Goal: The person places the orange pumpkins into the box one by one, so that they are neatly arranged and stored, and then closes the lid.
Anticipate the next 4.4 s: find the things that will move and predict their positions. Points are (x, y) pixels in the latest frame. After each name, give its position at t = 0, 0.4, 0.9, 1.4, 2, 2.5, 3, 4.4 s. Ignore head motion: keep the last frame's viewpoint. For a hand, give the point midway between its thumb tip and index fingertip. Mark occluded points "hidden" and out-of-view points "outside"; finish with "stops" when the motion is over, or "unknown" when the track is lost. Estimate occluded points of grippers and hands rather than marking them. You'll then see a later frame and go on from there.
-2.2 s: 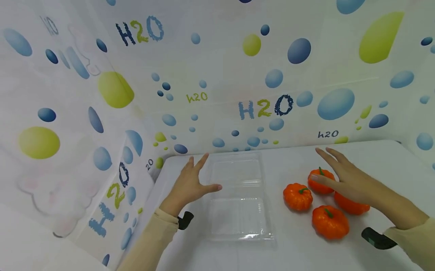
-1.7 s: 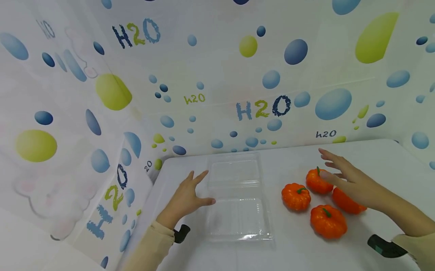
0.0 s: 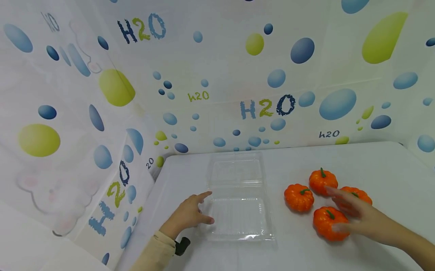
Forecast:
orange toy pumpkin: (330, 224) (330, 224) (330, 224) (330, 225) (313, 225) (293, 215) (269, 214) (229, 191)
left hand: (207, 207) (207, 208) (206, 208) (204, 208) (202, 209) stops
right hand: (323, 204) (321, 211) (323, 217) (322, 222) (308, 218) (292, 209) (269, 203) (232, 185)

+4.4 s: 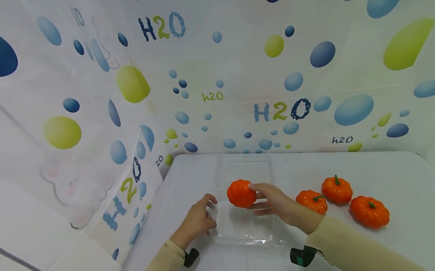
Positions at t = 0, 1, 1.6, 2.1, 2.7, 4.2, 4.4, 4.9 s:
orange toy pumpkin: (242, 193) (235, 205) stops
right hand: (244, 187) (236, 200) (236, 205) (238, 206) (251, 196) (306, 184) (306, 190) (305, 202)

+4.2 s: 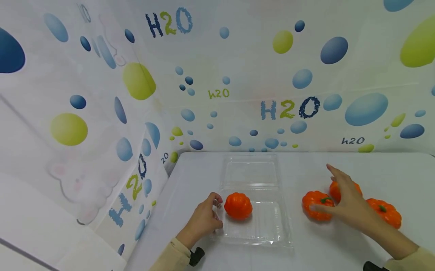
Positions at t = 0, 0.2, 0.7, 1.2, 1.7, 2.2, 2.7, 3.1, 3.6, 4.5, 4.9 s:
orange toy pumpkin: (318, 205) (318, 205) (318, 205) (319, 206) (316, 208) (311, 206) (299, 207) (290, 211) (281, 209) (273, 206) (269, 205)
right hand: (314, 185) (313, 191) (312, 203) (313, 207) (311, 208) (311, 203) (302, 206) (293, 208) (286, 202) (277, 198) (270, 198)

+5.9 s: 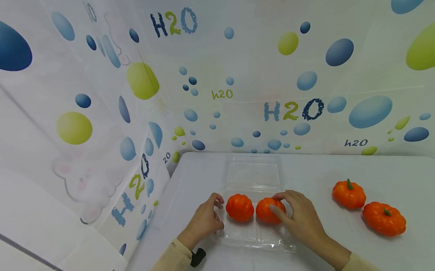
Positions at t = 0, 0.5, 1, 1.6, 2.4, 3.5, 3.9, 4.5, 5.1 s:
orange toy pumpkin: (384, 219) (384, 219) (384, 219) (384, 219) (384, 219) (384, 219) (385, 219) (378, 221) (359, 222)
right hand: (265, 202) (268, 207) (269, 206) (289, 210) (374, 208) (381, 222) (382, 223) (371, 223) (353, 222)

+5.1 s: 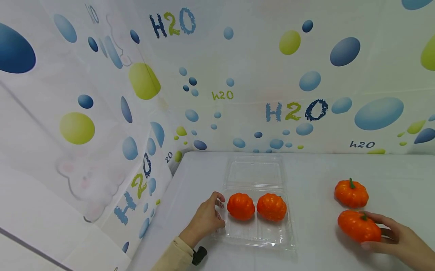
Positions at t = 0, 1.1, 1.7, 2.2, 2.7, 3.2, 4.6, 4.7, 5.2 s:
orange toy pumpkin: (360, 227) (317, 236) (293, 217) (270, 209) (252, 218) (245, 225) stops
right hand: (355, 225) (317, 228) (293, 209) (276, 203) (257, 213) (247, 220) stops

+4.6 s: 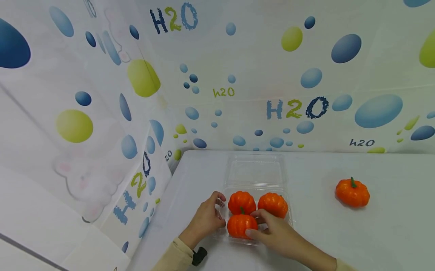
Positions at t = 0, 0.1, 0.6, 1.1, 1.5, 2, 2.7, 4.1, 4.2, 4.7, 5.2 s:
right hand: (243, 225) (243, 224) (244, 225) (249, 224) (263, 224) (299, 217) (345, 183) (344, 184) (345, 185) (345, 191) (346, 192)

